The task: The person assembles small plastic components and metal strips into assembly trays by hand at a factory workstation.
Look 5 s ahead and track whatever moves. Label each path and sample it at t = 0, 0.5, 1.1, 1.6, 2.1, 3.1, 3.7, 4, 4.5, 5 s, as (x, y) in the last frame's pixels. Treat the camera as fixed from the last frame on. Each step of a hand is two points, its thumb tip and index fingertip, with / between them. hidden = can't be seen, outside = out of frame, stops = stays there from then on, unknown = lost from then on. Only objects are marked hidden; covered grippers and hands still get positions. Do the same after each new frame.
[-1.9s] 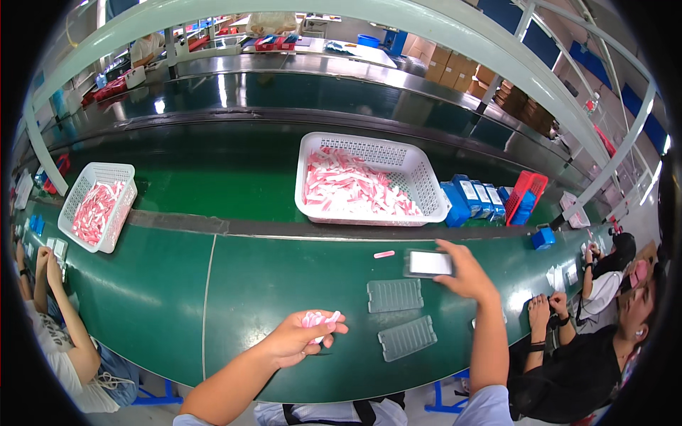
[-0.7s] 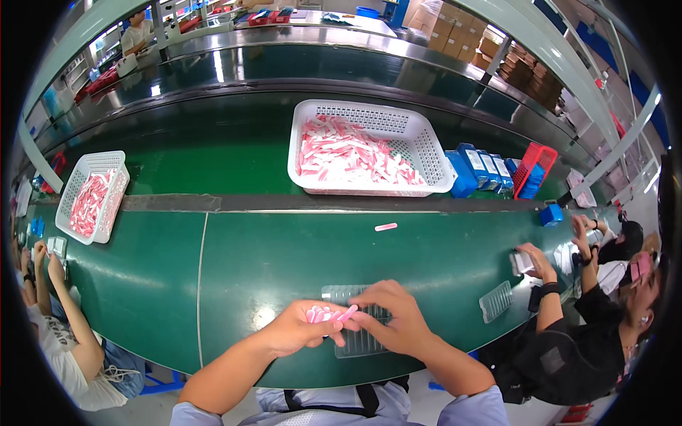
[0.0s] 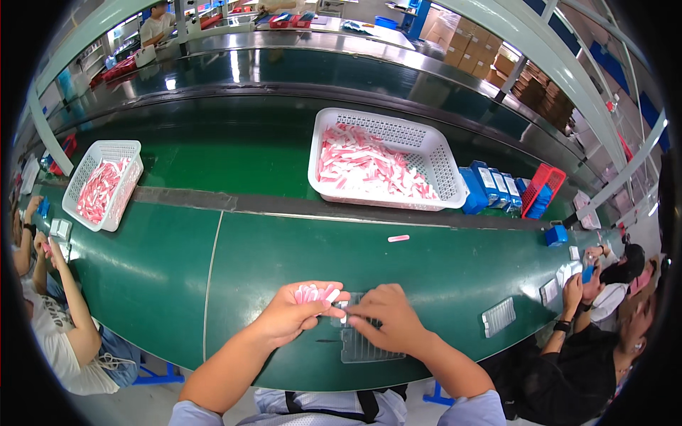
bunch of pink and white strips: (314, 294) (314, 297) (310, 288) (312, 292) (318, 300) (325, 301) (331, 306) (316, 302) (322, 300) (332, 320)
left hand: (329, 305)/(336, 286) (335, 299)/(341, 289) (327, 291)/(332, 283) (328, 299)/(333, 285) (335, 310)/(343, 296) (337, 308)/(344, 298) (344, 311)/(348, 308) (336, 306)/(340, 303) (339, 306)/(343, 302) (356, 327)/(361, 323)
right hand: (354, 325)/(351, 314) (363, 295)/(364, 293) (372, 307)/(370, 300) (356, 297)/(350, 263) (360, 287)/(359, 281) (375, 294)/(376, 291) (366, 313)/(367, 307) (384, 304)/(389, 302) (377, 321)/(375, 316) (358, 320)/(354, 313)

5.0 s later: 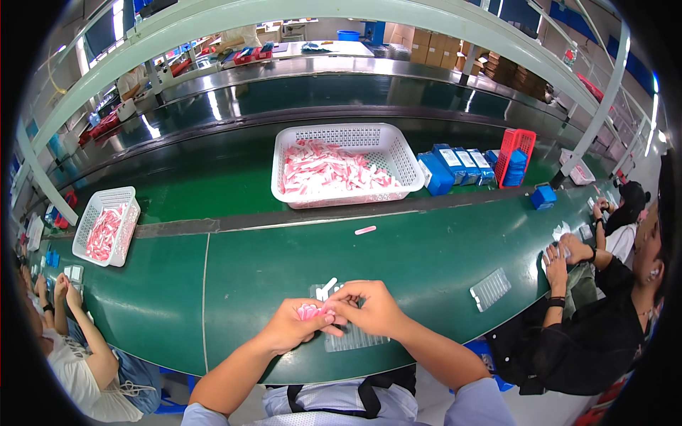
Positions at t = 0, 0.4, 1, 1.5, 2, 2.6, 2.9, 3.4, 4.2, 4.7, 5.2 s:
bunch of pink and white strips: (311, 312) (310, 310) (300, 304) (322, 322) (321, 323) (309, 318) (309, 314) (324, 317) (300, 305) (309, 304) (318, 315)
left hand: (334, 316)/(340, 313) (331, 315)/(333, 291) (313, 301)/(320, 291) (333, 322)/(340, 308) (327, 323)/(335, 306) (329, 319)/(337, 307) (320, 310)/(339, 301) (335, 322)/(350, 312) (317, 314)/(314, 310) (322, 313)/(334, 297) (337, 324)/(343, 309)
right hand: (333, 308)/(329, 303) (345, 305)/(341, 303) (367, 296)/(369, 292) (358, 315)/(359, 306) (357, 318)/(357, 301) (362, 313)/(359, 293) (367, 307)/(362, 293) (359, 307)/(355, 299) (368, 291)/(360, 266) (359, 328)/(350, 305) (339, 315)/(333, 303)

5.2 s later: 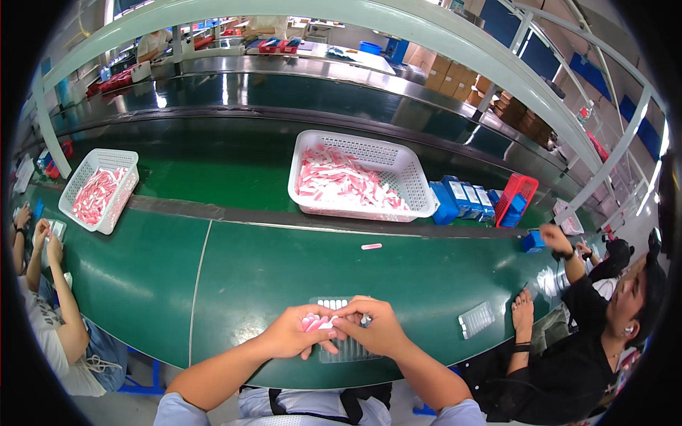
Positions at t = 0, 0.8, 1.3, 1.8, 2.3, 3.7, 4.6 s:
bunch of pink and white strips: (317, 323) (312, 320) (311, 322) (315, 322) (299, 339) (283, 340) (288, 355)
left hand: (335, 333)/(341, 320) (331, 324)/(339, 324) (332, 327)/(337, 333) (334, 328)/(329, 334) (324, 343)/(318, 349) (299, 339)/(294, 344) (309, 355)/(312, 354)
right hand: (338, 325)/(334, 313) (349, 319)/(342, 314) (348, 324)/(337, 317) (346, 327)/(332, 314) (336, 333)/(324, 328) (330, 369)/(331, 357) (350, 367)/(341, 353)

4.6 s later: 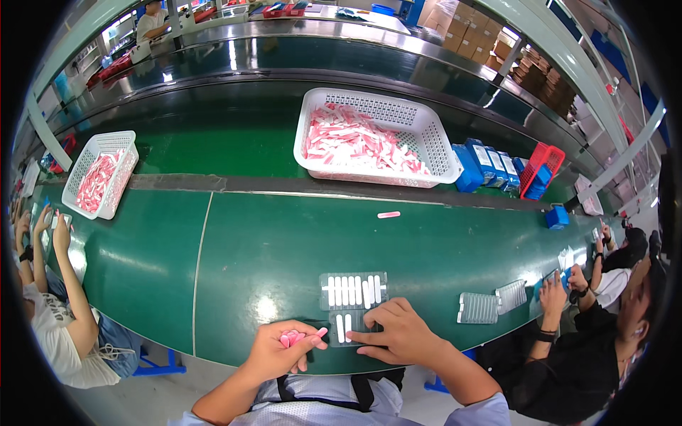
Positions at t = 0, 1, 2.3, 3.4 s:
bunch of pink and white strips: (296, 338) hidden (303, 345) (322, 356)
left hand: (318, 338)/(322, 335) (326, 343)/(341, 330) (313, 348)/(330, 329) (331, 362)/(353, 347)
right hand: (363, 350)/(354, 335) (361, 323)/(355, 306) (364, 357)/(367, 338) (377, 350)/(374, 333)

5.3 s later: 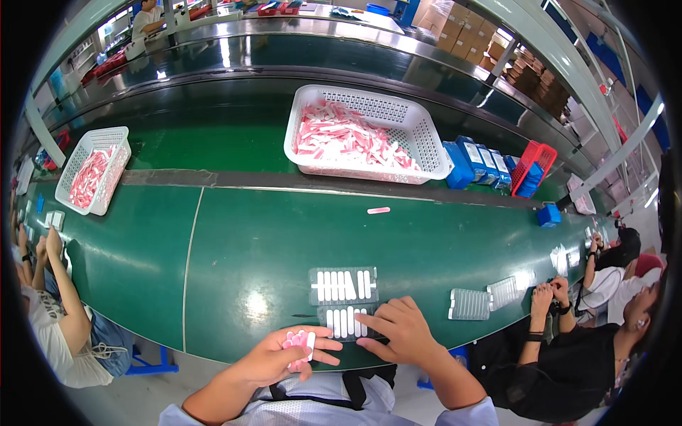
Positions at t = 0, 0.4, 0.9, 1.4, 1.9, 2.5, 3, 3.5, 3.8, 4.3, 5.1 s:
bunch of pink and white strips: (299, 347) (314, 357) (313, 352) hidden hidden hidden hidden (319, 306) (315, 336) (316, 340) hidden
left hand: (310, 349)/(328, 331) (326, 357)/(347, 344) (329, 357)/(343, 345) (332, 359)/(347, 332) (338, 354)/(354, 325) (339, 343)/(358, 321) (335, 313)/(351, 294) (336, 322)/(349, 311) (326, 346)/(346, 324) (330, 356)/(347, 345) (351, 349)/(365, 328)
right hand: (362, 337)/(360, 320) (367, 333)/(366, 324) (394, 329)/(391, 326) (386, 319)/(389, 310) (373, 336)/(377, 317) (410, 319)/(409, 320) (393, 322)/(394, 317) (375, 319)/(371, 293) (374, 321)/(373, 301) (394, 300)/(393, 302) (388, 308)/(389, 304)

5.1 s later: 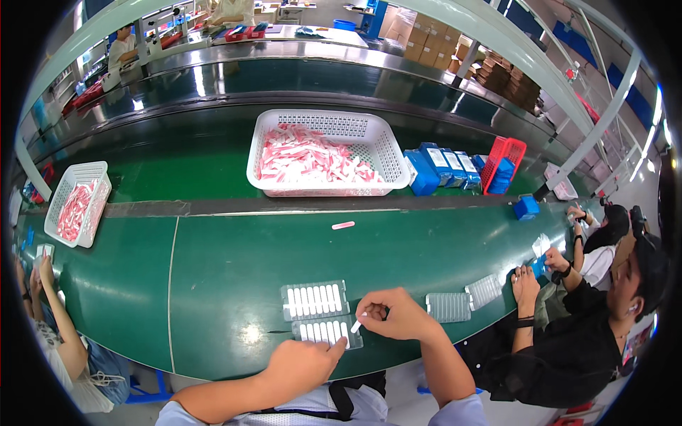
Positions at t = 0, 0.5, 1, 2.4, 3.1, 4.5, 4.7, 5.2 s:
bunch of pink and white strips: hidden hidden hidden (287, 305) hidden (273, 314) (275, 314) (268, 311)
clear slotted plastic tray: (314, 300) (314, 300) (314, 300) (333, 273) (412, 228) stops
clear slotted plastic tray: (327, 334) (327, 334) (327, 334) (346, 307) (523, 266) stops
empty clear slotted tray: (484, 292) (484, 292) (484, 292) (487, 290) (470, 305) (362, 306) stops
empty clear slotted tray: (449, 308) (449, 308) (449, 308) (442, 308) (423, 327) (311, 309) stops
left hand: (330, 361)/(342, 340) (339, 355)/(339, 341) (333, 359)/(340, 340) (312, 335)/(293, 278) (395, 293)/(378, 254) (299, 338)/(286, 292) (295, 340)/(288, 296) (290, 331)/(290, 295)
right hand: (362, 319)/(363, 315) (353, 325)/(351, 306) (357, 345)/(357, 333) (437, 326)/(455, 299) (425, 340)/(442, 312) (347, 321)/(370, 290) (354, 321)/(373, 291) (360, 315)/(377, 291)

